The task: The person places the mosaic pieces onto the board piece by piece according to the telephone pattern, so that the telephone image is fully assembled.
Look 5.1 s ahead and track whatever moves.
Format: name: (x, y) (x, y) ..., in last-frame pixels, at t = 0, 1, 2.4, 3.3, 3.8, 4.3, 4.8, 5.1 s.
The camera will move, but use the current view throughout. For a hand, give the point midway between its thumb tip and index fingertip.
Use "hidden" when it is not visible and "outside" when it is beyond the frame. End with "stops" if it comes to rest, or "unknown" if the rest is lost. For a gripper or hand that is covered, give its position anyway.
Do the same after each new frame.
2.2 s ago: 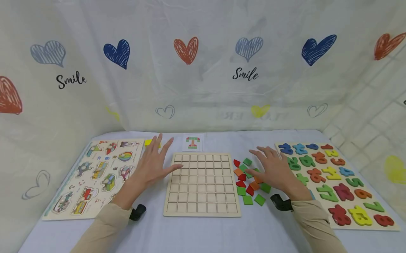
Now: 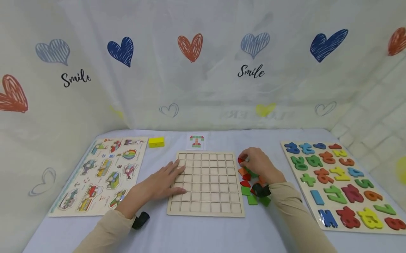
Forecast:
red quarter-circle mosaic tile: (240, 160) (241, 160) (230, 159) (223, 159) (221, 162) stops
right hand: (245, 163) (245, 163) (235, 161) (227, 163) stops

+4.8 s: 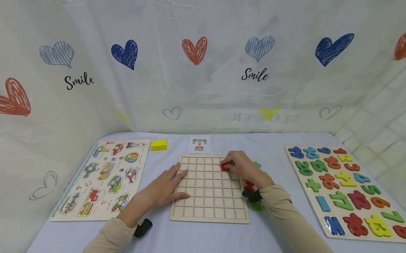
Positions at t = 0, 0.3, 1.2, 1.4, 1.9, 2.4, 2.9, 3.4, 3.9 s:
right hand: (228, 166) (228, 166) (231, 167) (237, 163) (237, 162) (237, 163) (251, 167) (255, 176) (254, 175)

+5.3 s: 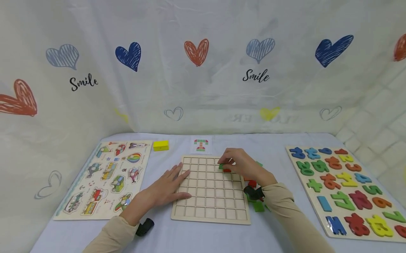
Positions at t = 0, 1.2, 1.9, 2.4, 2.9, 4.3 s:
right hand: (227, 168) (222, 168) (224, 170) (258, 166) (261, 166) (263, 167)

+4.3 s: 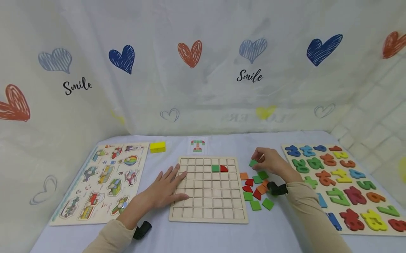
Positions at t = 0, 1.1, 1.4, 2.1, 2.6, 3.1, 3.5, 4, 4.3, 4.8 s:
green square mosaic tile: (253, 163) (220, 155) (212, 159) (207, 167) stops
right hand: (259, 165) (227, 156) (217, 160) (210, 167) stops

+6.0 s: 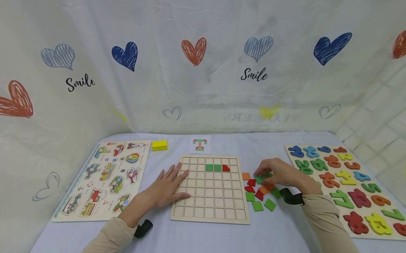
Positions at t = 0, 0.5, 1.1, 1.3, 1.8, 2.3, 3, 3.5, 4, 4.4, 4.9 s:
green square mosaic tile: (260, 179) (260, 178) (260, 177) (260, 177) (256, 175) (226, 166) (202, 167) stops
right hand: (263, 182) (262, 181) (264, 180) (263, 180) (260, 177) (230, 170) (205, 168) stops

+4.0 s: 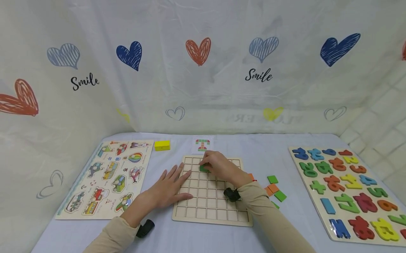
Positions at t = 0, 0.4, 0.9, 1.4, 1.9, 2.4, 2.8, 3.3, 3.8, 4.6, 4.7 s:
red quarter-circle mosaic tile: (254, 184) (254, 184) (254, 184) (254, 184) (254, 184) (254, 184) (256, 183) (258, 183) (256, 180) (207, 161) (203, 161)
right hand: (207, 168) (207, 168) (207, 169) (210, 169) (241, 167) (258, 187) (261, 188) (262, 188) (260, 183) (213, 163) (210, 164)

